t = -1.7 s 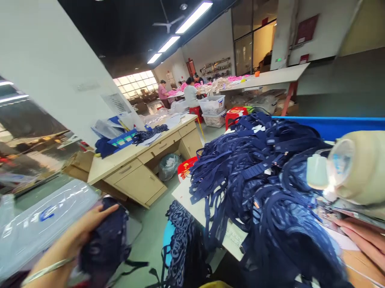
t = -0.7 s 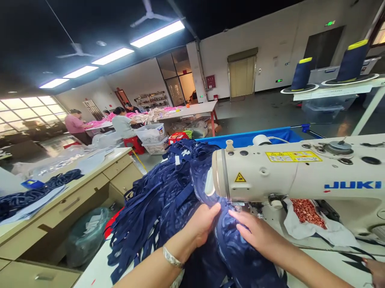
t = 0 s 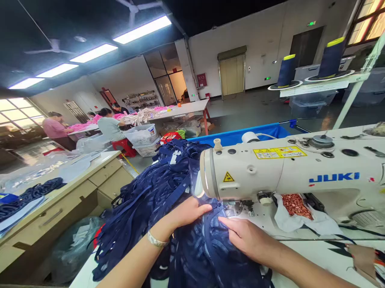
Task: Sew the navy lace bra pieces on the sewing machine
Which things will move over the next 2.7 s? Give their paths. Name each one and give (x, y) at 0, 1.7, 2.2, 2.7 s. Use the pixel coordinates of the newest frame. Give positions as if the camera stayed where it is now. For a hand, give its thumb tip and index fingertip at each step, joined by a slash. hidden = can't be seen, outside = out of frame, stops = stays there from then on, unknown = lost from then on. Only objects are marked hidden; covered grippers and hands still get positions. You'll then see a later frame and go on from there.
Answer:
navy lace bra piece: (214, 240) (219, 237) (218, 239) (225, 241)
left hand: (213, 206)/(215, 198) (209, 180)/(199, 165) unknown
right hand: (233, 232)/(217, 224) (232, 212)/(229, 209) (230, 218)/(232, 222) (235, 216)/(231, 214)

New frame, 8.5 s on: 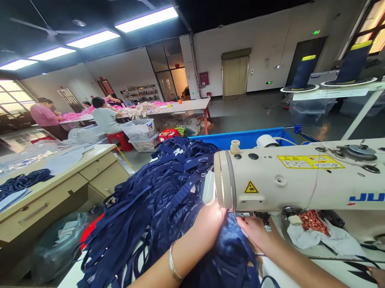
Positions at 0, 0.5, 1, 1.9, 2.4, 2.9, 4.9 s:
navy lace bra piece: (230, 244) (213, 238) (200, 217) (189, 223) (205, 209) hidden (175, 231)
left hand: (227, 208)/(232, 206) (212, 220)/(219, 217) (158, 200)/(147, 178) (180, 185)/(182, 174) unknown

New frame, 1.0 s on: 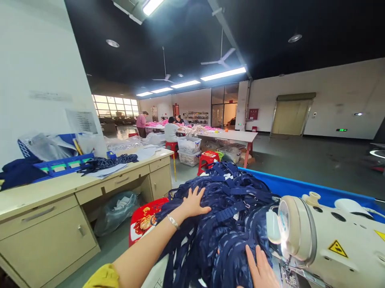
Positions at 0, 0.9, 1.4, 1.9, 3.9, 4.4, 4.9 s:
navy lace bra piece: (241, 252) (236, 249) (250, 245) hidden (237, 244) hidden hidden
pile of navy bras with straps: (214, 208) (208, 202) (210, 203) stops
left hand: (210, 210)/(204, 188) (236, 207)/(237, 197) unknown
right hand: (238, 276)/(243, 247) (238, 260)/(244, 236) (237, 254)/(242, 233) unknown

